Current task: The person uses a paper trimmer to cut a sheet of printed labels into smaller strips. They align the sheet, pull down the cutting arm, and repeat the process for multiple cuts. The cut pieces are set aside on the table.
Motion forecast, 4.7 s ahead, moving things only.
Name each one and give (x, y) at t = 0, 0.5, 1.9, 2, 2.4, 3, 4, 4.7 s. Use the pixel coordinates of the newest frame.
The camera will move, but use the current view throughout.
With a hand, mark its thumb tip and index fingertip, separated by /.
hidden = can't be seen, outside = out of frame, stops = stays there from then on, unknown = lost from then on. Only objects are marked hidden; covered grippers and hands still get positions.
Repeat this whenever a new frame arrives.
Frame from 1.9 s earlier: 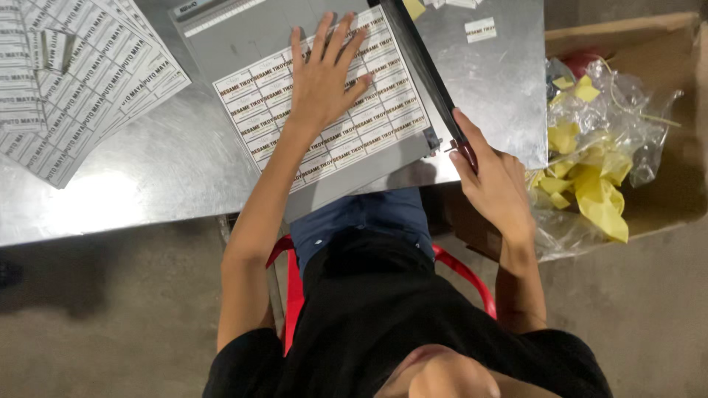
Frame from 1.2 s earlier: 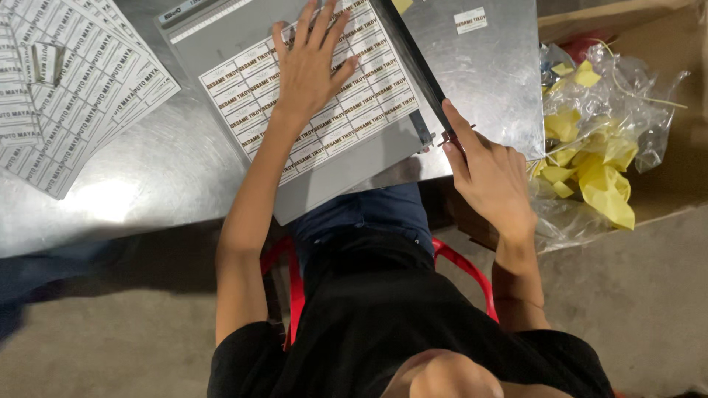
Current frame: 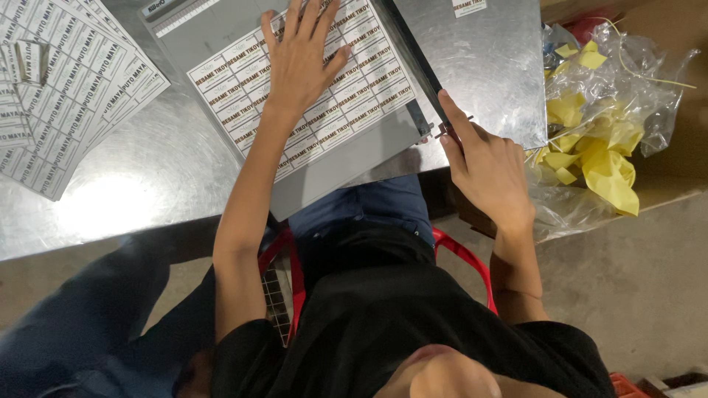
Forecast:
trimmer cutting arm with red handle: (421, 69) (422, 69) (426, 87) (427, 86) (426, 89) (426, 90) (423, 93) (420, 96)
left hand: (349, 47)/(335, 2) (349, 49)/(333, 1) (346, 49)/(334, 8) (346, 50)/(333, 7) (346, 51)/(335, 7) (345, 52)/(333, 7) (345, 51)/(334, 8) (374, 82)/(343, 14)
right hand: (445, 139)/(445, 89) (446, 141)/(445, 92) (440, 146)/(443, 101) (439, 145)/(443, 99) (438, 147)/(441, 103) (437, 148)/(443, 104) (434, 149)/(440, 107) (430, 147)/(436, 110)

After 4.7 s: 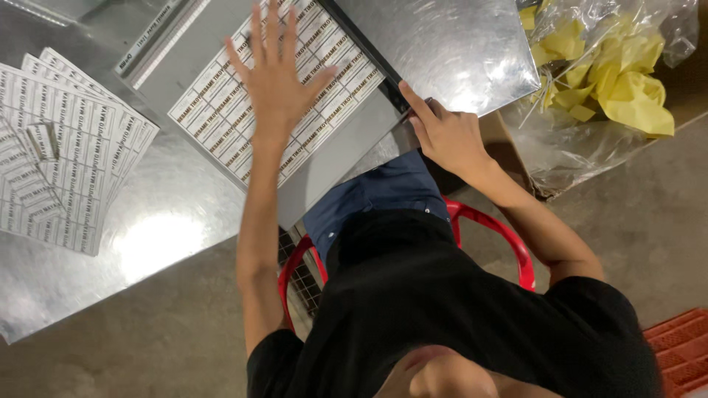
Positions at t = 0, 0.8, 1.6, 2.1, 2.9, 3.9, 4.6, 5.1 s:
trimmer cutting arm with red handle: (386, 70) (401, 49) (388, 64) (389, 64) (383, 66) (383, 71) stops
left hand: (339, 69)/(290, 12) (300, 77)/(258, 36) (328, 75)/(279, 9) (319, 56)/(272, 0) (318, 50)/(270, 7) stops
right hand: (413, 118)/(405, 80) (431, 105)/(419, 57) (418, 118)/(405, 72) (416, 110)/(405, 68) (410, 118)/(398, 72) (409, 121)/(399, 76) stops

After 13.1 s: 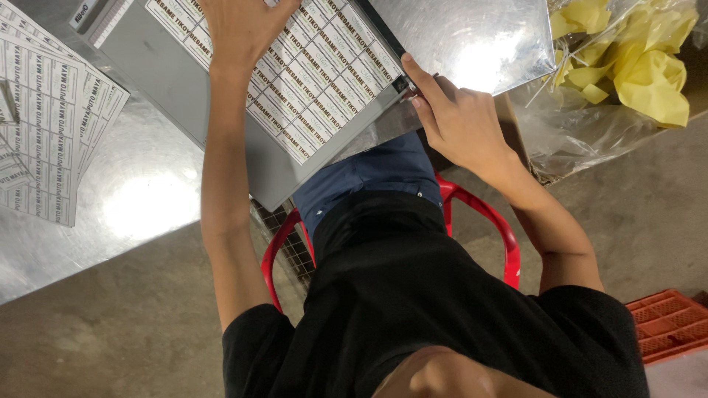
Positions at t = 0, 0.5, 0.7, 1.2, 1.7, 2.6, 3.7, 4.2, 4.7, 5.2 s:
Sesame Tikoy label sheet: hidden hidden hidden (279, 34) (268, 79) (268, 67) stops
trimmer cutting arm with red handle: (389, 40) (390, 39) (391, 41) (388, 32) (410, 12) (398, 15) (397, 31) stops
right hand: (418, 101)/(409, 55) (417, 99)/(410, 56) (415, 99)/(409, 57) (415, 90)/(409, 43) (437, 69)/(424, 11) outside (418, 100)/(416, 35) stops

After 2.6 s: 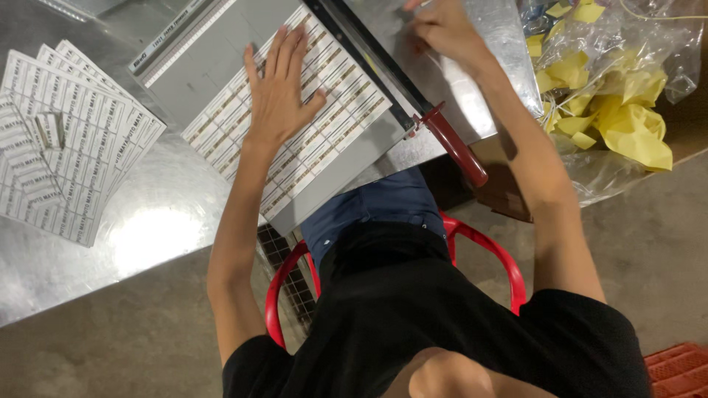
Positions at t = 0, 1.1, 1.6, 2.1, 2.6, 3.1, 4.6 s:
trimmer cutting arm with red handle: (398, 77) (399, 92) stops
right hand: (412, 25)/(414, 26) (418, 147)/(416, 95) (419, 147)/(417, 96) (419, 148)/(418, 97) (419, 148)/(417, 98) (418, 146)/(418, 97) (420, 148)/(420, 103)

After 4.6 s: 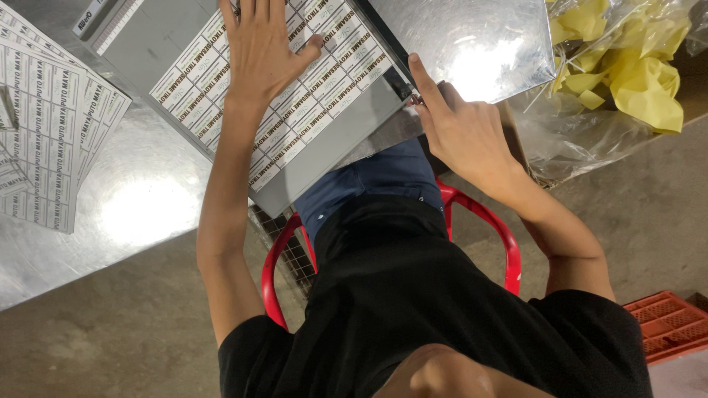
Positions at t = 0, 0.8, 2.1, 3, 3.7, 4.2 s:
Sesame Tikoy label sheet: (271, 80) (272, 77) (256, 84) (276, 71) (273, 63) (273, 63)
trimmer cutting arm with red handle: (396, 49) (393, 51) (400, 40) (380, 44) (368, 43) (370, 55)
left hand: (317, 43)/outside (319, 39)/outside (292, 33)/outside (317, 25)/outside (317, 5)/outside (313, 6)/outside
right hand: (419, 110)/(418, 56) (416, 108)/(413, 64) (431, 90)/(435, 32) (413, 15)/(414, 3) (385, 103)/(384, 47) (385, 117)/(387, 64)

